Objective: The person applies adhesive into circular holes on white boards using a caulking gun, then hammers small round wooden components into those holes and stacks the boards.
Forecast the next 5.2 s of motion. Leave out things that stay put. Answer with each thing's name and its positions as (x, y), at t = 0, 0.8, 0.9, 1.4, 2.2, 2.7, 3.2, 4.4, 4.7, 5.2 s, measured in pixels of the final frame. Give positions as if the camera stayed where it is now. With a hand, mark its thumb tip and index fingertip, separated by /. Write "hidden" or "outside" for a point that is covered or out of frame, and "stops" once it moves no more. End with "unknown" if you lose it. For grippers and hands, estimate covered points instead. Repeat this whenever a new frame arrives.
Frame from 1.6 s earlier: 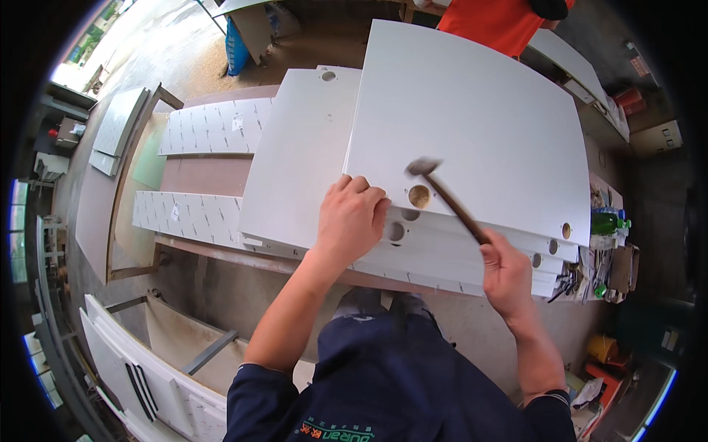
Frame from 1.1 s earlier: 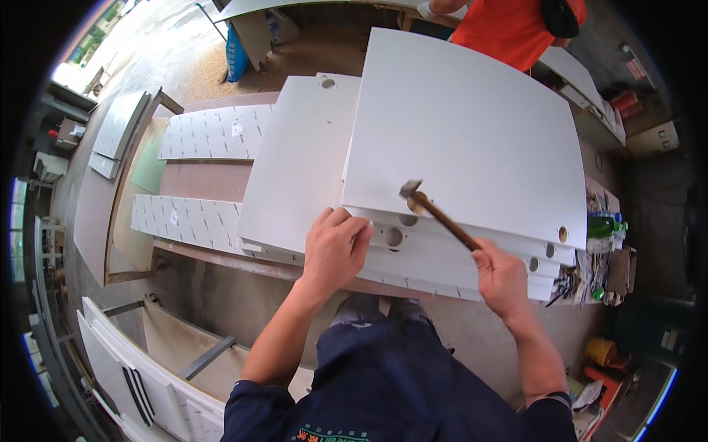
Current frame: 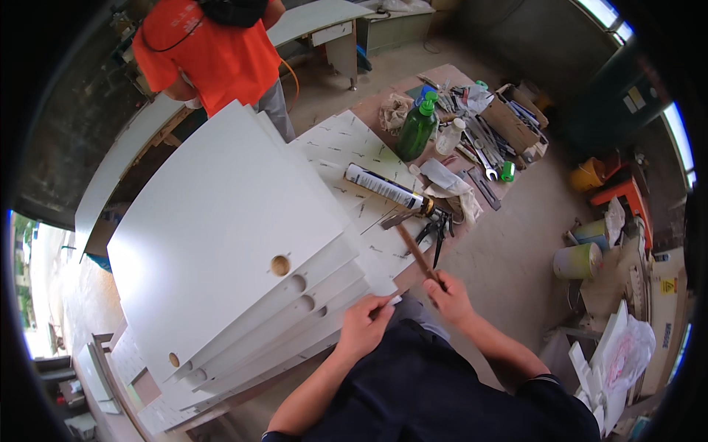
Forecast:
wooden-handled hammer: (413, 246) (451, 195) (450, 195) (459, 192) hidden hidden hidden (463, 198) stops
yellow caulking gun: (396, 194) (396, 194) (396, 194) (394, 198) (446, 199) (418, 254) (253, 335) (345, 303) (486, 201) (477, 142)
white plastic dowel strip: (393, 301) (391, 232) hidden hidden hidden hidden hidden (405, 221) (405, 221) hidden
left hand: (388, 302)/(389, 299) (388, 238)/(378, 238) (388, 238)/(377, 237) (398, 210)/(402, 189) (465, 204)/(465, 182) (430, 265)/(425, 239) (255, 340)/(235, 339) (357, 309)/(359, 295) (501, 223)/(517, 213) (412, 187)/(409, 179)
right hand: (426, 279)/(426, 284) (468, 213)/(469, 208) (469, 213)/(469, 206) (481, 218)/(480, 206) (557, 235)/(525, 228) (576, 302)/(557, 285) (418, 411)/(402, 325) (517, 339)/(468, 318) (532, 285)/(501, 248) (483, 174)/(495, 152)

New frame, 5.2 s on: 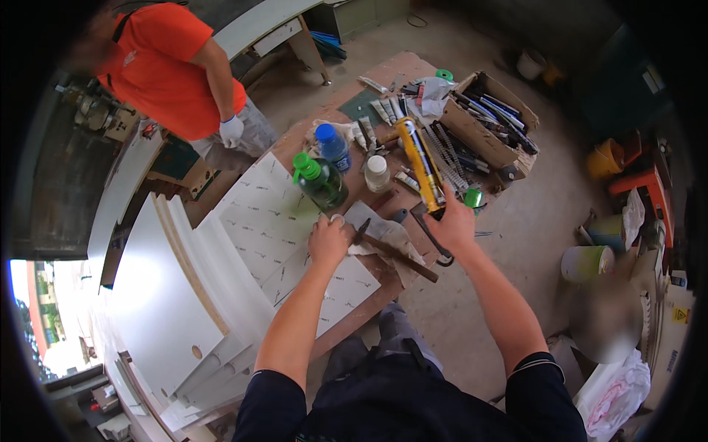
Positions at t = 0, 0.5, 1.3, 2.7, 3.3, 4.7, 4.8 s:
yellow caulking gun: (423, 171) (413, 183) stops
round white hole cap: (336, 222) (326, 255) (165, 391) stops
left hand: (343, 236)/(340, 226) (335, 267)/(335, 264) (173, 389)/(170, 384) (182, 389)/(175, 381) (187, 390)/(177, 380) (349, 332)/(339, 319) (350, 294)/(334, 286)
right hand: (428, 217)/(448, 183) (438, 175)/(435, 168) (221, 338)/(216, 340) (194, 378)/(177, 371) (208, 372)/(183, 363) (427, 261)/(429, 243) (425, 260)/(428, 247)

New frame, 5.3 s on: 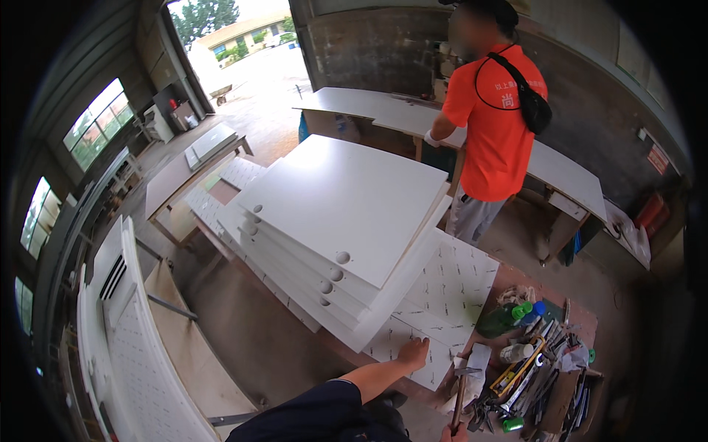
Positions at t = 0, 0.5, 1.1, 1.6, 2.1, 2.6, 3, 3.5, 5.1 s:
wooden-handled hammer: (459, 400) (432, 382) (259, 368) (300, 342) (376, 325) (384, 339) (397, 322) (396, 322) (397, 314)
white plastic dowel strip: (425, 341) (356, 365) (237, 386) (234, 337) (274, 272) (318, 229) (352, 250) (366, 265) (350, 259)
left hand: (420, 355)/(423, 345) (362, 395)/(369, 389) (251, 395)/(256, 392) (240, 342)/(242, 352) (271, 278)/(278, 280) (313, 230)/(318, 226) (351, 255)/(351, 253) (363, 269)/(364, 269) (349, 264)/(349, 263)
right hand: (449, 427)/(453, 424) (411, 403)/(415, 398) (255, 392)/(260, 394) (270, 365)/(275, 362) (336, 338)/(340, 339) (348, 347)/(348, 347) (365, 333)/(365, 338) (374, 338)/(375, 344) (373, 329)/(382, 323)

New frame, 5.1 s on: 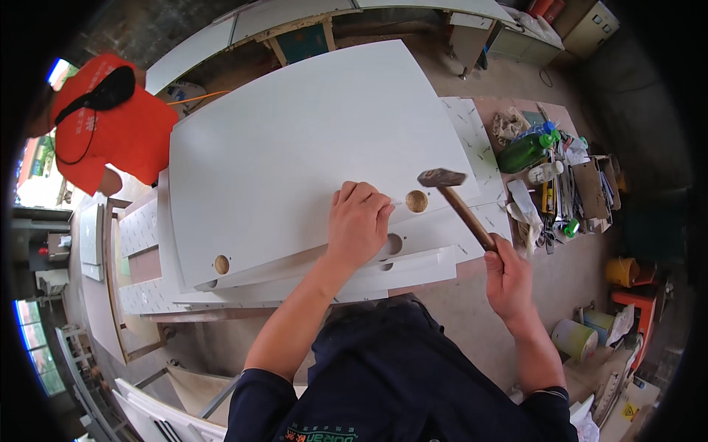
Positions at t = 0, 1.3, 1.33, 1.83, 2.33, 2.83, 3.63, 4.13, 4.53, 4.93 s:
wooden-handled hammer: (466, 214) (302, 256) (286, 262) (240, 276) (235, 278) (237, 276) (218, 266) (225, 280) (498, 250) (525, 224)
white plastic dowel strip: (396, 203) (245, 251) (248, 251) (253, 247) (242, 249) (238, 250) (218, 265) (259, 305) (434, 301) (473, 249)
left hand: (387, 208)/(386, 206) (236, 259)/(233, 258) (238, 259)/(235, 258) (243, 255)/(242, 255) (231, 261)/(230, 260) (228, 261)/(228, 261) (212, 276)/(211, 275) (255, 310)/(252, 309) (429, 308)/(427, 305) (478, 238)/(475, 242)
right hand: (488, 252)/(487, 239) (366, 272)/(367, 261) (353, 276)/(354, 265) (316, 287)/(314, 271) (320, 287)/(310, 267) (315, 286)/(310, 268) (300, 279)/(286, 258) (297, 286)/(289, 269) (477, 270)/(478, 269) (513, 247)/(515, 250)

